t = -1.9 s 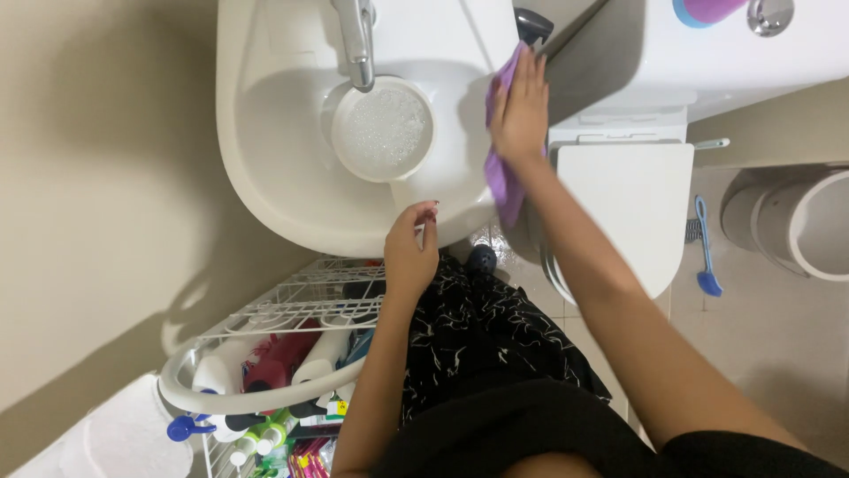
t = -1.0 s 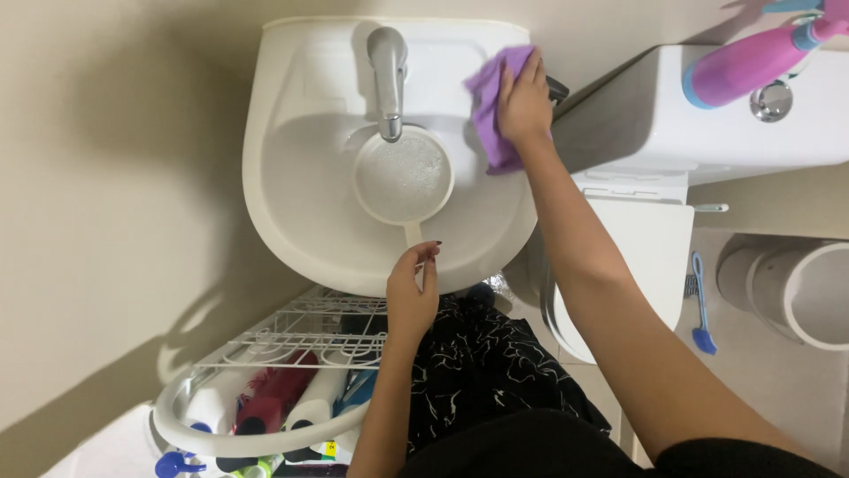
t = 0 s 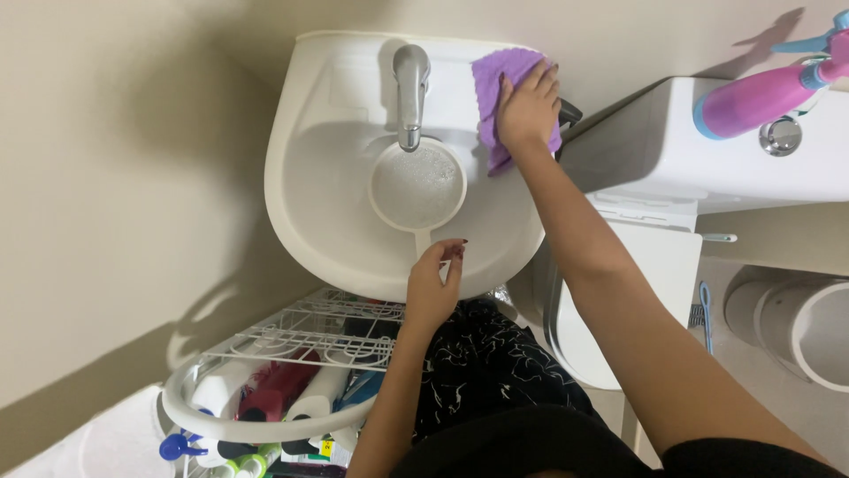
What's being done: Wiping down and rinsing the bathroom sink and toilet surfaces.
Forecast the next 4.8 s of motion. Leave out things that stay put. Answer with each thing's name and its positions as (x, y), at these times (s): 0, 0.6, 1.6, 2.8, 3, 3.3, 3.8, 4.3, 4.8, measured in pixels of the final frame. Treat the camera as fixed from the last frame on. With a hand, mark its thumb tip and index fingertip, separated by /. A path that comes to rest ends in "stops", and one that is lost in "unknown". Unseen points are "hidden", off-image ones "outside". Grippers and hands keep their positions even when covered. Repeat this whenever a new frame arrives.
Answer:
purple cleaning cloth: (512, 104) (504, 229) (504, 250) (448, 274) (470, 267) (392, 264) (372, 254) (345, 217) (326, 167)
white plastic water dipper: (417, 185) (417, 185) (406, 188) (260, 271) (245, 277) (213, 287) (135, 267) (154, 251) (125, 248)
left hand: (457, 254)/(461, 242) (444, 248)/(438, 231) (408, 216)/(427, 235) (282, 320)/(316, 325) (268, 324)/(303, 332) (242, 334)/(277, 346) (168, 322)/(212, 325) (187, 313)/(225, 322) (167, 309)/(208, 319)
right hand: (507, 81)/(549, 60) (498, 229)/(535, 209) (468, 268)/(491, 235) (456, 307)/(418, 311) (481, 310)/(441, 308) (386, 301)/(345, 292) (379, 301)/(354, 286) (299, 233)/(293, 193) (296, 237)/(283, 192)

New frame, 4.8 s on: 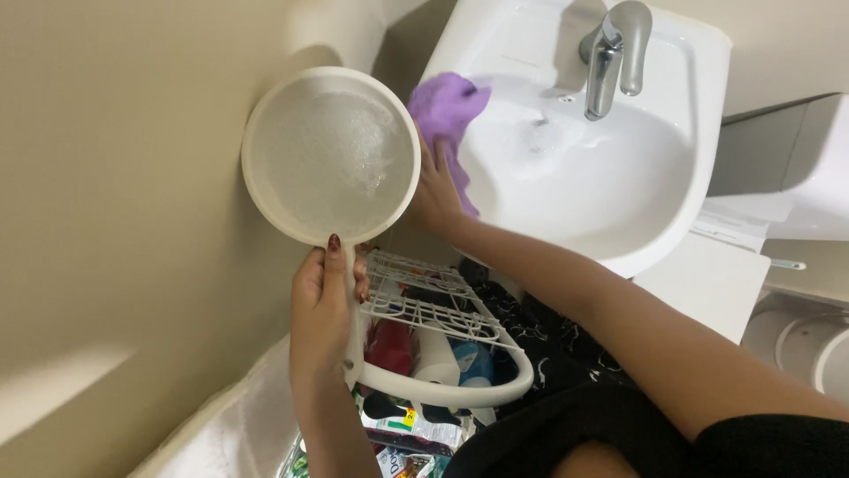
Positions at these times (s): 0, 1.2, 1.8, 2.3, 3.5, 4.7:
purple cleaning cloth: (446, 126) (505, 62) (495, 46) (488, 52) (639, 220) (661, 276)
white plastic water dipper: (332, 157) (342, 159) (348, 159) (347, 161) (434, 162) (477, 194)
left hand: (334, 238)/(364, 258) (339, 236)/(366, 261) (342, 233)/(369, 255) (343, 231)/(372, 251) (420, 216)/(419, 245) (450, 261)/(442, 276)
right hand: (394, 195)/(393, 144) (468, 59)/(503, 34) (464, 30)/outside (454, 45)/(467, 2) (690, 187)/(663, 174) (661, 222)/(635, 230)

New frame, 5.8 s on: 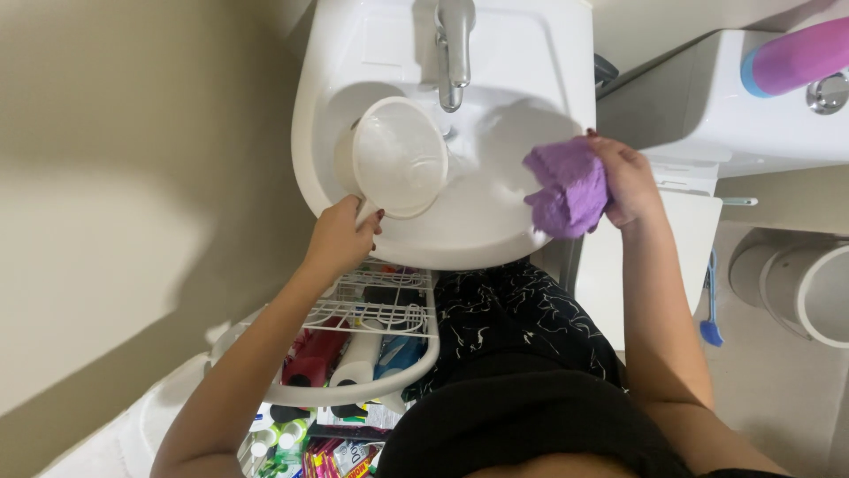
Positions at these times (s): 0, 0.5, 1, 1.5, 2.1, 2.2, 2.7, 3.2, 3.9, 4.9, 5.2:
purple cleaning cloth: (566, 189) (606, 137) (550, 54) (548, 65) (554, 128) (550, 144) (438, 179) (525, 132) (428, 186) (417, 99) (409, 101)
white plastic water dipper: (395, 158) (405, 152) (402, 153) (395, 156) (355, 141) (354, 143) (343, 146) (345, 138) (336, 131) (311, 111) (306, 113)
left hand: (378, 213)/(371, 216) (392, 200)/(392, 215) (387, 200)/(385, 215) (379, 206)/(376, 219) (346, 197)/(345, 213) (343, 198)/(343, 213) (333, 208)/(333, 226) (333, 201)/(336, 214) (327, 199)/(331, 213) (308, 187)/(320, 195) (305, 182)/(315, 199)
right hand: (596, 142)/(580, 146) (633, 109)/(639, 88) (516, 47)/(526, 5) (512, 67)/(525, 23) (529, 147)/(514, 114) (520, 168)/(518, 136) (381, 195)/(373, 181) (489, 153)/(491, 122) (415, 194)/(406, 173) (384, 130)/(404, 92) (391, 133)/(397, 95)

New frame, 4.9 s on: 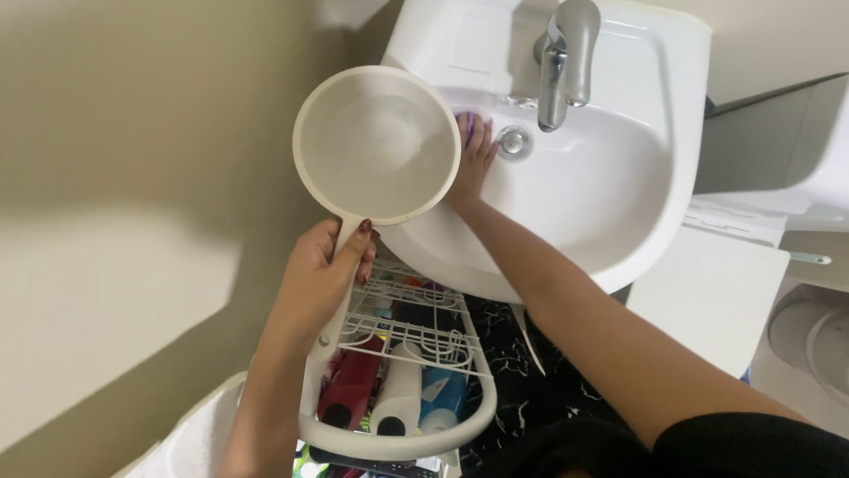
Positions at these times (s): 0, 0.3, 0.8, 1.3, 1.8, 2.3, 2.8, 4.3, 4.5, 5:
purple cleaning cloth: (466, 127) (457, 129) (549, 172) (482, 204) (471, 164) (494, 231) (474, 148) (469, 227) (469, 217) (487, 171)
white plastic water dipper: (375, 145) (370, 146) (397, 160) (424, 178) (401, 135) (387, 119) (387, 110) (437, 159) (439, 163) (388, 123)
left hand: (362, 231)/(373, 240) (359, 226)/(366, 243) (382, 236)/(379, 248) (401, 252)/(382, 255) (388, 230)/(381, 235) (380, 214)/(379, 221) (379, 208)/(381, 218) (414, 240)/(397, 241) (413, 246)/(395, 242) (381, 228)/(371, 220)
right hand: (426, 156)/(452, 118) (433, 161)/(445, 121) (541, 189)/(551, 162) (492, 173)/(460, 173) (467, 135)/(457, 156) (487, 251)/(472, 220) (438, 166)/(466, 133) (479, 194)/(455, 196) (481, 170)/(451, 173) (493, 145)/(472, 149)

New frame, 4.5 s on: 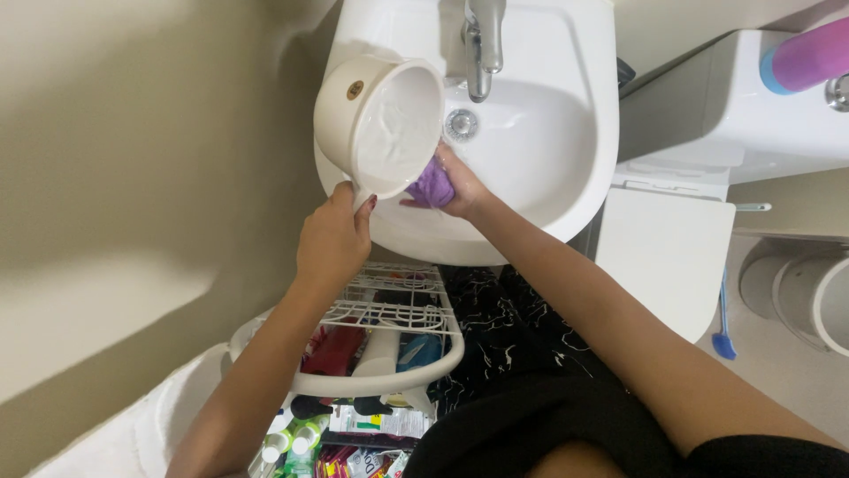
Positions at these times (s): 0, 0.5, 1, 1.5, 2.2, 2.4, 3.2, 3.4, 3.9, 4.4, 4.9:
purple cleaning cloth: (431, 183) (442, 140) (525, 138) (408, 135) (515, 150) (451, 199) (431, 167) (424, 160) (509, 150) (537, 149) (509, 160)
white plastic water dipper: (385, 126) (337, 93) (343, 91) (312, 67) (309, 68) (325, 81) (402, 110) (388, 97) (365, 98) (389, 105) outside
left hand: (371, 201)/(357, 202) (339, 185)/(331, 181) (340, 182)/(336, 183) (329, 166)/(325, 170) (326, 154)/(323, 159) (334, 157)/(330, 161) (368, 197)/(355, 180) (354, 191)/(342, 169) (350, 187)/(337, 172) (370, 178)/(368, 184) (388, 69)/(375, 82)
right hand: (434, 138)/(411, 147) (442, 114)/(426, 122) (502, 180)/(504, 132) (388, 155)/(386, 118) (492, 172)/(503, 138) (441, 212)/(443, 192) (443, 139)/(419, 142) (431, 136)/(413, 142) (506, 127)/(487, 133) (535, 119)/(526, 136) (518, 131)/(498, 148)

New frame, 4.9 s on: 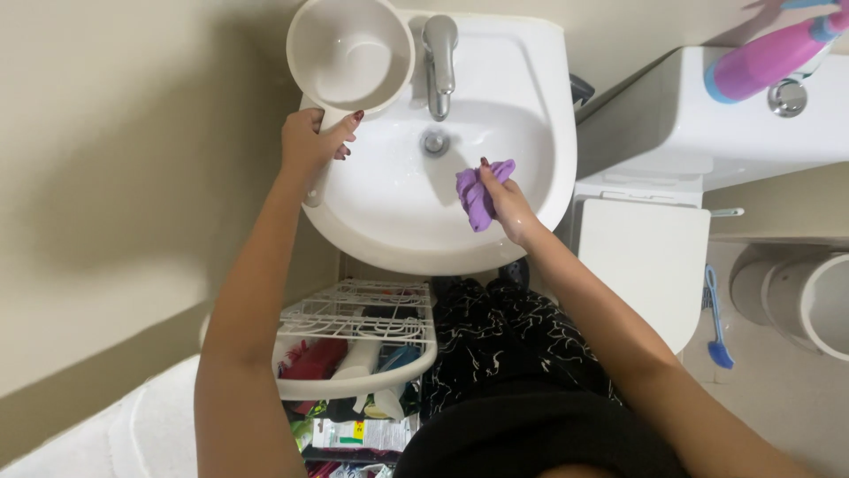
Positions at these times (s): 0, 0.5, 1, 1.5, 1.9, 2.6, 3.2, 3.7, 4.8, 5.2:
purple cleaning cloth: (482, 191) (517, 158) (518, 172) (551, 203) (547, 193) (505, 106) (483, 132) (430, 115) (427, 161) (417, 92)
white plastic water dipper: (350, 52) (355, 49) (359, 76) (448, 198) (461, 191) (460, 180) stops
chrome faucet lever: (442, 46) (442, 46) (442, 46) (442, 46) (442, 46) (464, 68) (462, 57) stops
left hand: (357, 117)/(347, 128) (361, 103)/(341, 123) (326, 103)/(323, 119) (375, 183)/(365, 196) (392, 187)/(391, 185) (415, 156)/(406, 142) (451, 125)/(455, 118) (392, 86)/(407, 96) (416, 144)/(422, 147) (411, 88)/(405, 60)
right hand: (487, 165)/(471, 180) (520, 144)/(514, 129) (533, 143)/(518, 146) (576, 180)/(549, 176) (572, 172)/(548, 169) (465, 108)/(461, 78) (505, 91)/(498, 95) (480, 117)/(459, 122) (478, 149)/(461, 158) (480, 156)/(465, 161)

